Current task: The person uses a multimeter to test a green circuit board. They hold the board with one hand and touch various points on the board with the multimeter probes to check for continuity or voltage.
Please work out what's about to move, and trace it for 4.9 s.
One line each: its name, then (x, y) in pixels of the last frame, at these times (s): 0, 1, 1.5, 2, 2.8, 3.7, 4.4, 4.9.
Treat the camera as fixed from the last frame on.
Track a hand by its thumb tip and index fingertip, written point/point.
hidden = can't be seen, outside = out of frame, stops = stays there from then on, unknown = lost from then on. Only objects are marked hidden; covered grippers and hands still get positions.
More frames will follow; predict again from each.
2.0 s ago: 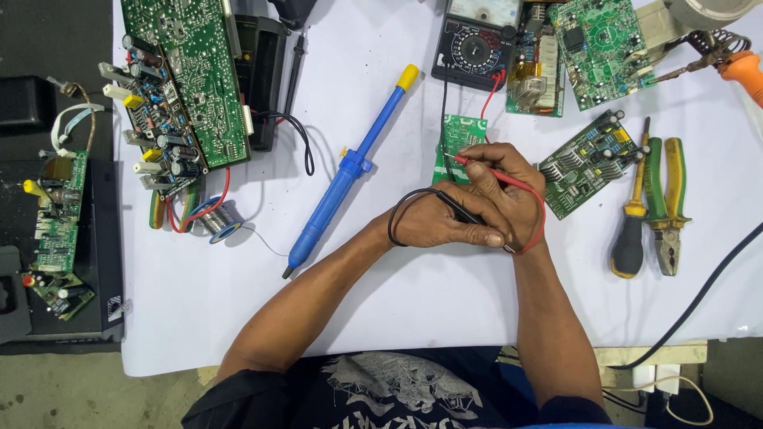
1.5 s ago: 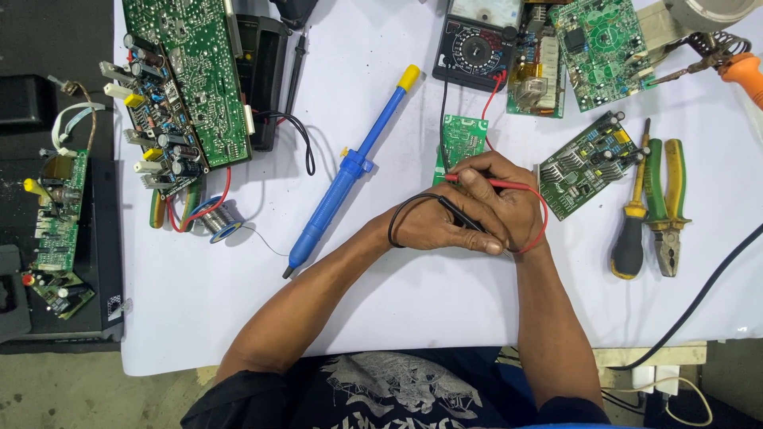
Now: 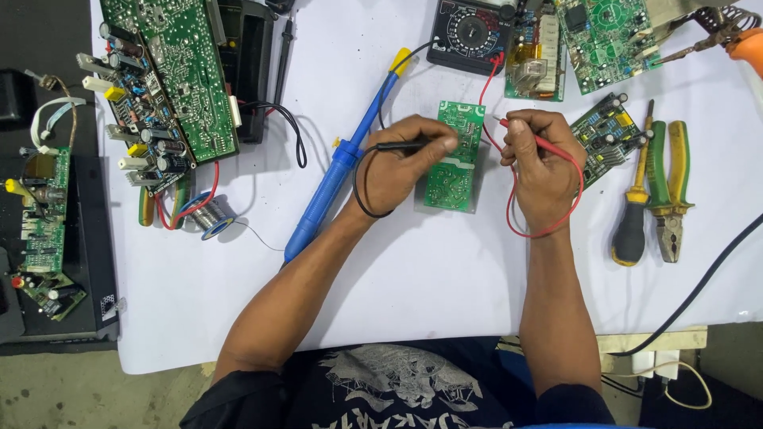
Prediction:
red multimeter probe: (532, 137) (508, 152) stops
left hand: (456, 144)/(458, 133) (453, 147)/(455, 137) (454, 147)/(455, 139) (451, 143)/(451, 138) (446, 149)/(446, 141) stops
right hand: (517, 122)/(511, 120) (485, 146)/(484, 143) (482, 147)/(484, 144) (482, 146)/(482, 139) (481, 152)/(479, 147) (486, 142)/(482, 139) (482, 145)/(479, 142) (480, 148)/(479, 141)

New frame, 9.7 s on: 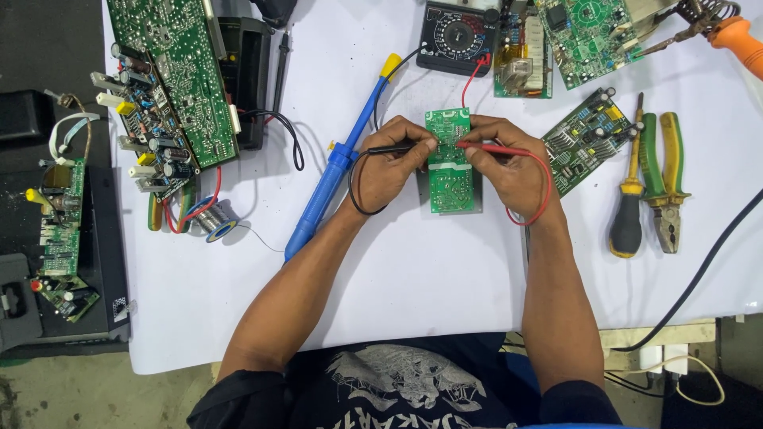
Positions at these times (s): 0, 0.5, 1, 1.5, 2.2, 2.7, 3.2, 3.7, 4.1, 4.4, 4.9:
small green circuit board with white stripe: (449, 161) (451, 161) (451, 162) (455, 156) (462, 162) (465, 163) (464, 160) (460, 160) stops
black multimeter probe: (395, 148) (408, 162) (394, 161) (436, 223) stops
left hand: (435, 141)/(435, 143) (444, 148)/(445, 147) (437, 145)/(437, 143) (393, 252)/(434, 213) outside outside outside outside (401, 234)/(413, 220) (388, 194)/(395, 177) (387, 181)/(397, 169)
right hand: (469, 152)/(466, 142) (471, 150)/(470, 139) (470, 157)/(469, 148) (478, 158)/(470, 144) (475, 166)/(470, 149) (478, 165)/(470, 150) (475, 162)/(469, 147) (477, 159)/(471, 147) (475, 156)/(473, 144) stops

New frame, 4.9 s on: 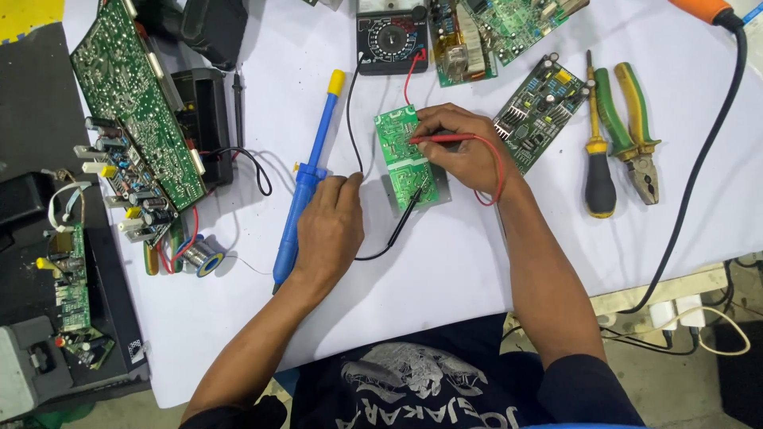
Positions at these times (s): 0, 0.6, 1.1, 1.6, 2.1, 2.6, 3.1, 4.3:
black multimeter probe: (404, 218) (383, 193) (359, 164) (357, 178) (351, 180) (352, 186) (351, 187) (360, 182)
left hand: (350, 191)/(357, 178) (384, 218)/(371, 161) (368, 182)/(374, 160) (374, 173)/(381, 166) (368, 171)/(376, 164) (374, 170)/(371, 153) (375, 173)/(376, 160) (381, 169)/(381, 154)

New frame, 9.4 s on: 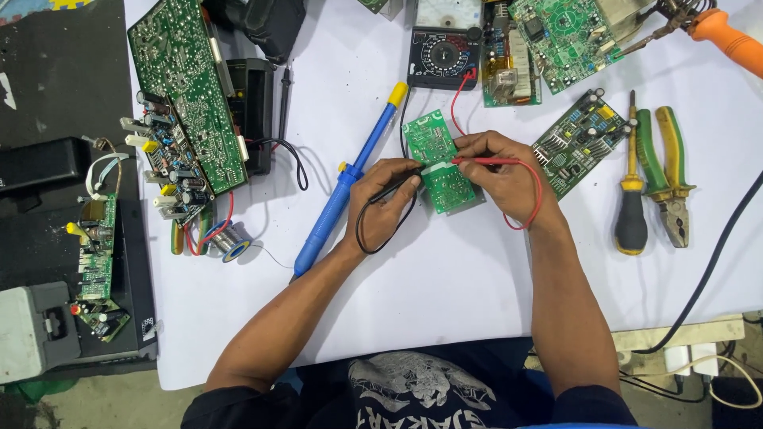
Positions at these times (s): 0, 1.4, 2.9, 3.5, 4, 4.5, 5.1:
small green circuit board with white stripe: (440, 162) (429, 152) (430, 162) (428, 169) stops
black multimeter probe: (392, 188) (379, 185) (376, 175) (379, 178) stops
left hand: (417, 178)/(418, 164) (407, 179)/(410, 174) (402, 162)/(405, 155) (406, 164)/(408, 156) (412, 167)/(413, 155) stops
right hand: (461, 166)/(460, 156) (453, 171)/(452, 163) (458, 146)/(457, 136) (459, 158)/(459, 152) (458, 156)/(457, 150) stops

